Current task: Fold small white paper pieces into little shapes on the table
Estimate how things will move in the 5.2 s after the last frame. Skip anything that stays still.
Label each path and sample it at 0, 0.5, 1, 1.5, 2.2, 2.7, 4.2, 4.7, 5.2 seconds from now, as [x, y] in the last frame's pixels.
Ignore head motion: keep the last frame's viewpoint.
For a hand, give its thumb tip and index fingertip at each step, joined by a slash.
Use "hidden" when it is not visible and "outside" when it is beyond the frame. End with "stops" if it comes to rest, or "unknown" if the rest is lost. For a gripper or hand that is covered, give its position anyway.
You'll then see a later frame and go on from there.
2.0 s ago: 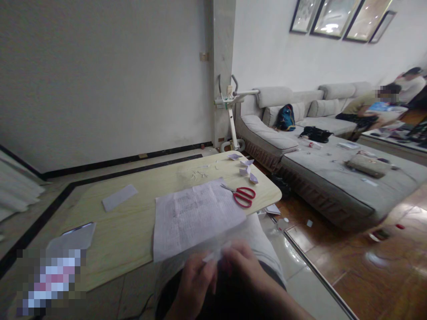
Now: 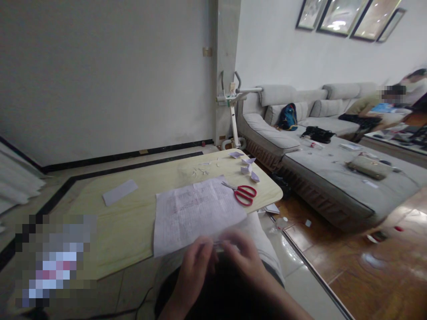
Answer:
small folded paper strip: [216, 244] [216, 246] [215, 244] [212, 245] [216, 242] [219, 240] [258, 170] stops
left hand: [211, 240]/[215, 250] [216, 246]/[222, 246] [215, 244]/[220, 248] [212, 247]/[218, 241] [211, 246]/[220, 238] [215, 240]/[216, 235] [218, 242]/[225, 255] [214, 242]/[222, 254] [214, 242]/[221, 256]
right hand: [223, 242]/[221, 244] [225, 235]/[227, 247] [223, 240]/[223, 242] [220, 246]/[216, 247] [227, 247]/[217, 242] [229, 242]/[226, 244] [262, 174]/[260, 173] [260, 174]/[259, 174] [258, 175]/[258, 176]

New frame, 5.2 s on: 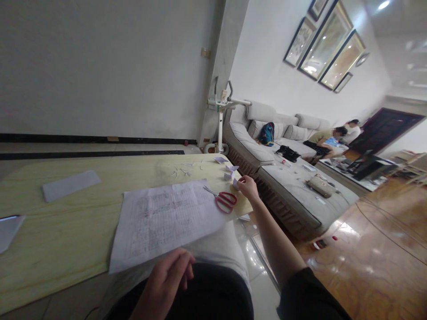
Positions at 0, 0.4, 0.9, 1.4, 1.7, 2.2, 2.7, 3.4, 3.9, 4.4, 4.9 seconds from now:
folded paper boat: [236, 185] [236, 185] [236, 185] [236, 185] [236, 185] [236, 185] [236, 185] [237, 185] [235, 185] [192, 238] [194, 247]
left hand: [188, 253]/[194, 268] [188, 252]/[193, 268] [187, 251]/[193, 268] [188, 255]/[193, 268] [189, 253]/[193, 269] [189, 253]/[193, 270] [189, 255]/[193, 269] [189, 254]/[192, 270] [189, 252]/[192, 269] [186, 241]/[188, 225] [185, 248]/[192, 237]
right hand: [238, 183]/[238, 183] [238, 182]/[238, 182] [232, 190]/[233, 187] [234, 191]/[234, 191] [235, 191]/[234, 191] [238, 180]/[240, 183] [237, 184]/[239, 185] [237, 183]/[239, 187] [236, 185]/[236, 187] [199, 244]/[195, 247] [201, 252]/[201, 252]

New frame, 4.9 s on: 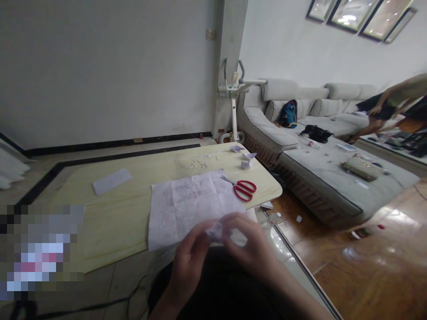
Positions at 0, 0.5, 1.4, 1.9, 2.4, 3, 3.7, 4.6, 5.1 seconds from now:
left hand: [208, 233]/[213, 224] [208, 235]/[214, 224] [211, 232]/[212, 231] [207, 229]/[207, 229] [210, 230]/[210, 231] [209, 228]/[211, 227] [209, 229]/[211, 223] [210, 238]/[211, 223] [203, 227]/[206, 223]
right hand: [223, 236]/[223, 237] [225, 236]/[221, 232] [222, 230]/[223, 238] [219, 231]/[221, 239] [220, 230]/[220, 237] [219, 235]/[220, 241] [221, 237]/[218, 238] [218, 235]/[217, 236] [215, 244]/[209, 234]

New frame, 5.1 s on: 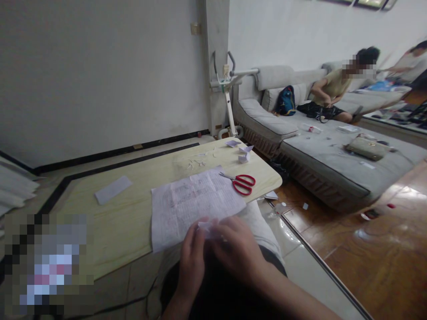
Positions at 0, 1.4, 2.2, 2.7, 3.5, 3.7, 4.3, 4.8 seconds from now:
folded paper boat: [207, 228] [213, 230] [213, 229] [215, 229] [218, 232] [218, 232] [218, 236] [218, 236]
left hand: [203, 226]/[206, 221] [207, 226]/[213, 222] [208, 227]/[210, 221] [209, 230]/[212, 222] [211, 235]/[216, 225] stops
right hand: [216, 241]/[209, 231] [218, 238]/[221, 232] [220, 230]/[212, 221] [221, 234]/[212, 222] [223, 232]/[215, 229] [223, 233]/[215, 228] [223, 234]/[217, 233] [222, 234]/[221, 239]

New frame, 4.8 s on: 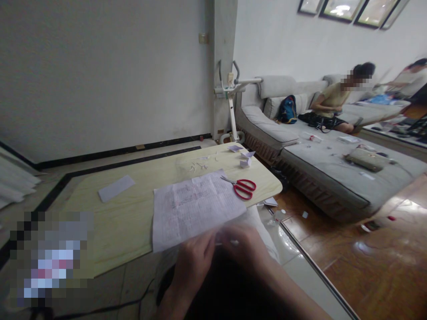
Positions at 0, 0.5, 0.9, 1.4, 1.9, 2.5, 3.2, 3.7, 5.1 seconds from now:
folded paper boat: [218, 239] [217, 239] [217, 240] [215, 240] [215, 240] [214, 240] [216, 238] [219, 235] [258, 175]
left hand: [213, 237]/[219, 230] [215, 241]/[222, 230] [212, 242]/[221, 233] [213, 242]/[220, 240] [213, 242]/[219, 240] [215, 240]/[219, 242] [222, 238]/[223, 235] [222, 238]/[225, 229] [126, 189]/[126, 188]
right hand: [223, 237]/[221, 242] [224, 235]/[223, 240] [223, 237]/[222, 243] [224, 241]/[223, 245] [224, 240]/[222, 243] [222, 240]/[222, 240] [223, 235]/[224, 237] [225, 231]/[225, 234] [257, 178]/[259, 175]

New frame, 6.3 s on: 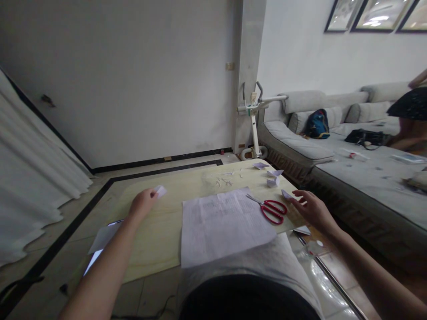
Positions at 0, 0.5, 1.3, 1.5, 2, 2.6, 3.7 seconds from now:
blank white paper sheet: [157, 193] [156, 194] [158, 193] [155, 184] [237, 238] [254, 256] [249, 273]
left hand: [157, 194]/[157, 196] [157, 193]/[156, 195] [160, 192]/[158, 195] [153, 182]/[152, 184] [227, 222]/[225, 228] [240, 253]/[239, 257] [229, 256]/[232, 258]
right hand: [289, 199]/[291, 195] [292, 198]/[293, 195] [293, 199]/[292, 198] [301, 196]/[300, 193] [247, 240]/[242, 236] [260, 248]/[253, 251] [254, 265]/[251, 272]

